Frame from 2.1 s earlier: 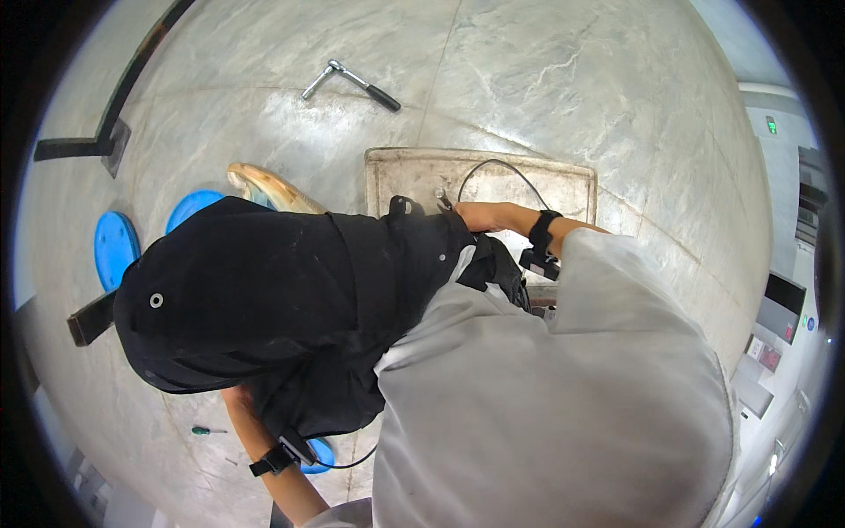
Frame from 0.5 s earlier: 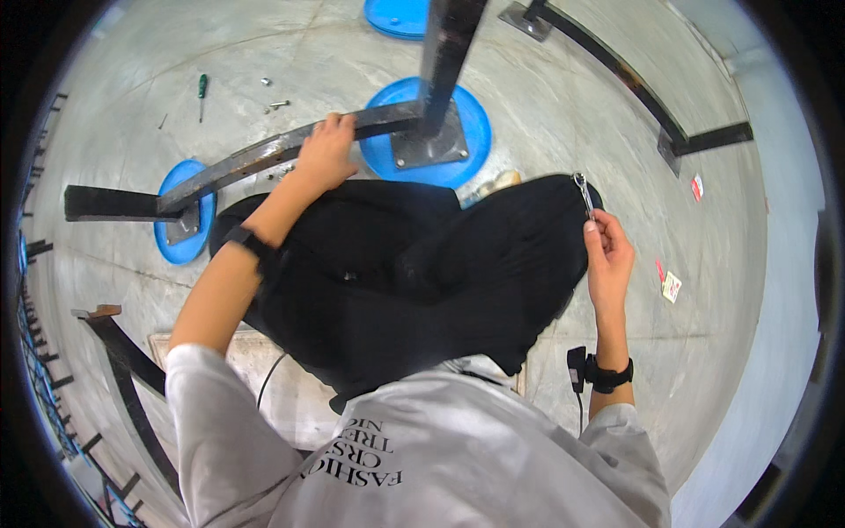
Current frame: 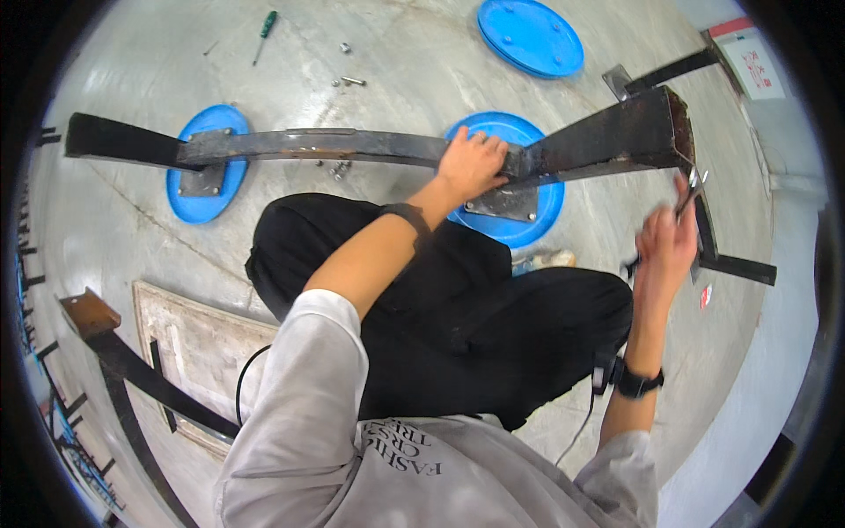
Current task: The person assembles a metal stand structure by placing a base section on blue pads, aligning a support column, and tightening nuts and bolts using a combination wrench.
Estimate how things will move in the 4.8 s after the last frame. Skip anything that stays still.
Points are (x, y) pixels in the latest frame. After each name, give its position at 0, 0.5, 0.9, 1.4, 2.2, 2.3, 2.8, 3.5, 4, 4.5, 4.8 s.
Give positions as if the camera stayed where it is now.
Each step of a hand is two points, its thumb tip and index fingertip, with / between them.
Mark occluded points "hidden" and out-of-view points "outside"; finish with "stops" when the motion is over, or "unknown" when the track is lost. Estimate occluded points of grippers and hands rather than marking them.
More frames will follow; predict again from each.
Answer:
silver combination wrench: (677, 214) (621, 153) (603, 214) (600, 234) (522, 199) (515, 203) (510, 213) stops
left hand: (501, 182)/(496, 152) (466, 154)/(465, 125) (425, 142)/(424, 111) (463, 144)/(436, 145) (477, 193)/(473, 190) (477, 190)/(474, 186) (473, 191)/(476, 181) (481, 121)/(446, 81) (521, 75)/(513, 61) (526, 77)/(515, 69) (532, 79)/(519, 68)
right hand: (663, 210)/(659, 201) (626, 103)/(610, 102) (602, 220)/(591, 215) (596, 237)/(581, 232) (525, 201)/(520, 205) (518, 205)/(516, 213) (505, 205)/(505, 221) (506, 232)/(507, 235) (513, 236)/(510, 233) (503, 220)/(507, 228) (501, 211)/(504, 232)

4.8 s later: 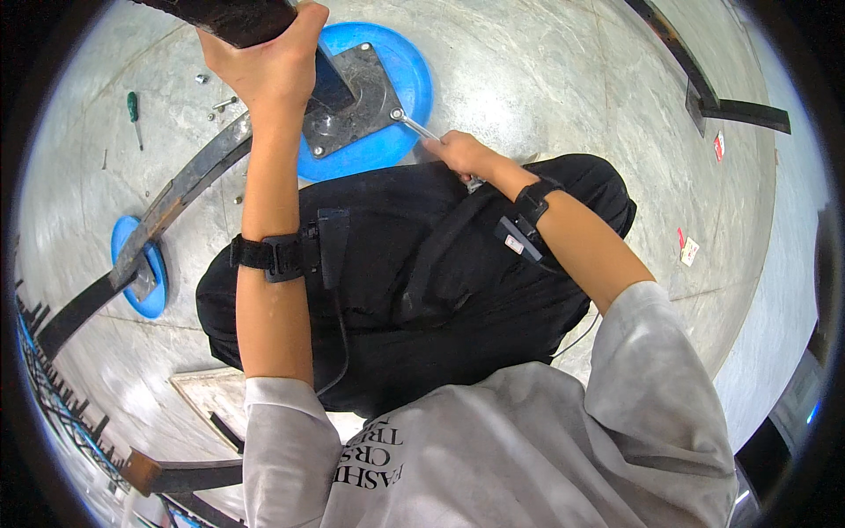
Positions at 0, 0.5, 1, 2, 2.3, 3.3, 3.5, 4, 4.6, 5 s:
silver combination wrench: (436, 141) (443, 140) (430, 101) (456, 104) (433, 139) (433, 144) (437, 131) (374, 66) (373, 160) (373, 164)
left hand: (313, 3)/(283, 7) (311, 9)/(282, 15) (307, 20)/(278, 41) (313, 4)/outside outside outside outside (321, 5)/outside (219, 127)/(197, 106) (211, 139)/(209, 131)
right hand: (428, 144)/(446, 162) (438, 151)/(452, 151) (446, 107)/(451, 101) (459, 103)/(457, 101) (440, 152)/(436, 160) (440, 151)/(445, 167) (434, 138)/(461, 153) (395, 57)/(382, 50) (390, 170)/(393, 178) (389, 171)/(397, 181)

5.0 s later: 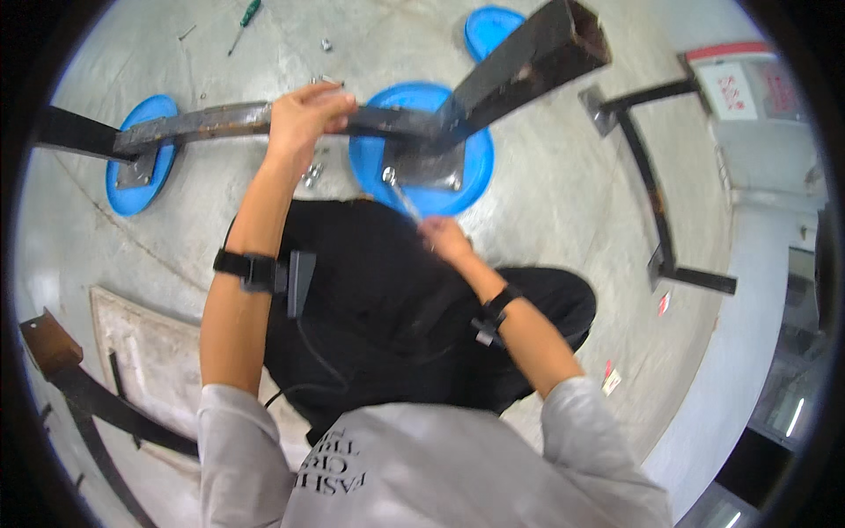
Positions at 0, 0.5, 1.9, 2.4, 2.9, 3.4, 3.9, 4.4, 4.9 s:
left hand: (348, 97)/(341, 89) (281, 73)/(289, 97) (387, 126)/(410, 87) (378, 98)/(382, 84) (352, 89)/(349, 91) (416, 162)/(401, 167) (410, 234)/(412, 234) (413, 239)/(423, 230) (413, 235)/(421, 224)
right hand: (420, 224)/(420, 235) (423, 221)/(425, 240) (416, 225)/(419, 237) (418, 226)/(418, 238) (425, 243)/(434, 224) (423, 247)/(455, 212) (426, 253)/(444, 218) (428, 249)/(458, 204) (430, 259)/(443, 228)

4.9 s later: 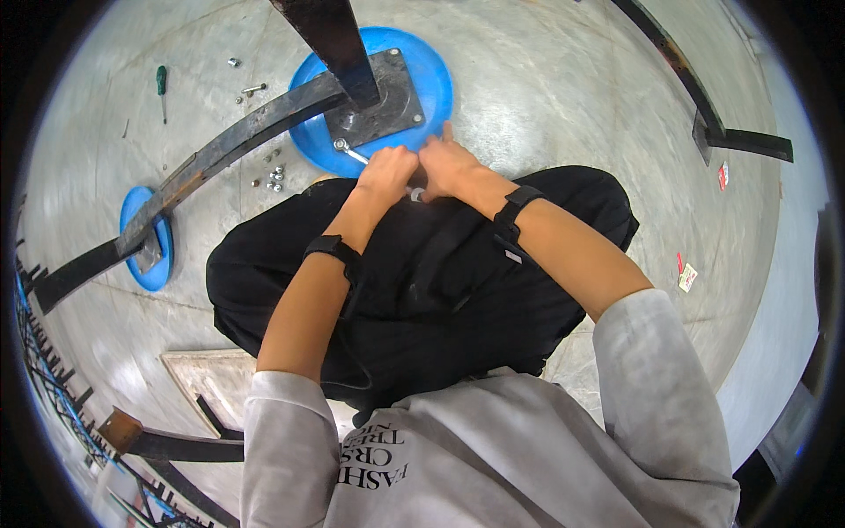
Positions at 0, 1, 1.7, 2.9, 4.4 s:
silver combination wrench: (378, 169) (381, 153) (386, 153) (378, 126) (410, 141)
left hand: (404, 185)/(406, 171) (414, 165)/(405, 155) (427, 164)/(425, 137) (422, 122)/(416, 93) (292, 120)/(307, 117)
right hand: (430, 202)/(434, 164) (436, 157)/(431, 143) (449, 160)/(450, 100) (432, 99)/(447, 89) (435, 135)/(444, 148)

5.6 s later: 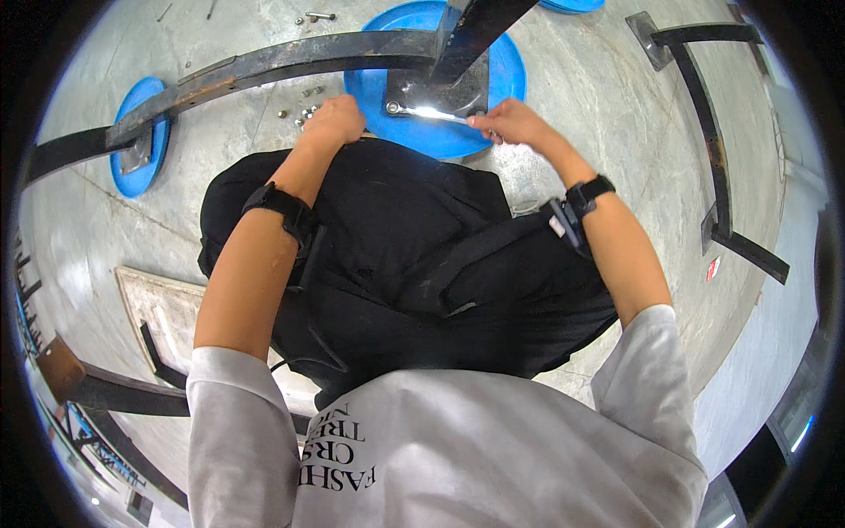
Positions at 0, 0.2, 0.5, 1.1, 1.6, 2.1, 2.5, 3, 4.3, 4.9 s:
silver combination wrench: (444, 116) (441, 101) (442, 90) (437, 125) (447, 90) (443, 117) (432, 127) (444, 104) hidden hidden
left hand: (355, 116)/(346, 113) (358, 119)/(347, 117) (368, 114)/(349, 117) (377, 117)/(363, 130) (377, 117)/(369, 128) (382, 115)/(377, 124) (385, 114)/(376, 126) (383, 114)/(380, 123) (456, 189)/(402, 205) (658, 475)/(672, 443)
right hand: (466, 125)/(486, 139) (470, 95)/(488, 109) (469, 96)/(478, 108) (456, 135)/(470, 158) (477, 90)/(488, 94) (463, 126)/(468, 141) (439, 136)/(445, 154) (452, 110)/(471, 124) (776, 431)/(775, 422) unknown

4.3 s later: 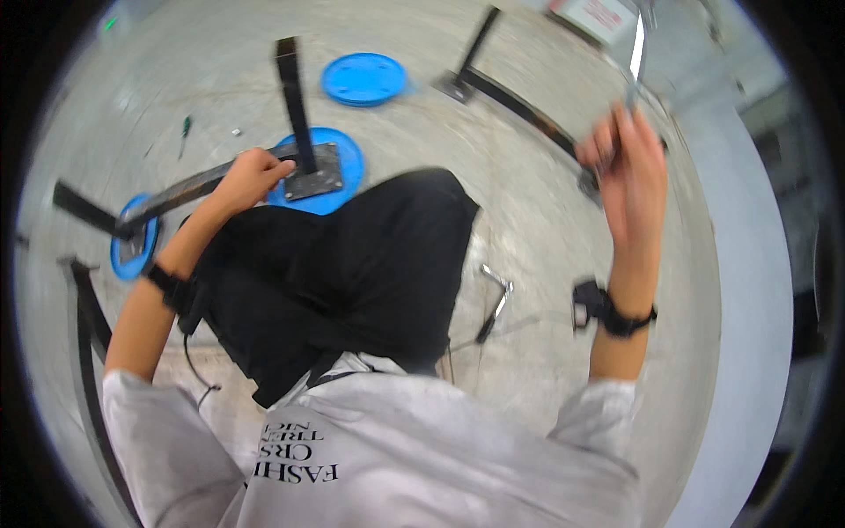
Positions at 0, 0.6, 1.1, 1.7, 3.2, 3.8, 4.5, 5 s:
silver combination wrench: (634, 79) (515, 26) (359, 122) (367, 192) (362, 193) (373, 200) (372, 200) (366, 205)
left hand: (295, 176)/(277, 193) (557, 266)/(557, 249) (406, 240)/(403, 245) (323, 221)/(321, 218) (326, 241)/(331, 236) (328, 235)/(334, 223) (332, 234)/(337, 231) (327, 236)/(329, 232)
right hand: (626, 120)/(609, 120) outside (367, 132)/(372, 135) (372, 193)/(372, 198) (367, 192)/(372, 189) (377, 201)/(377, 206) (376, 202)/(383, 206) (369, 206)/(374, 213)

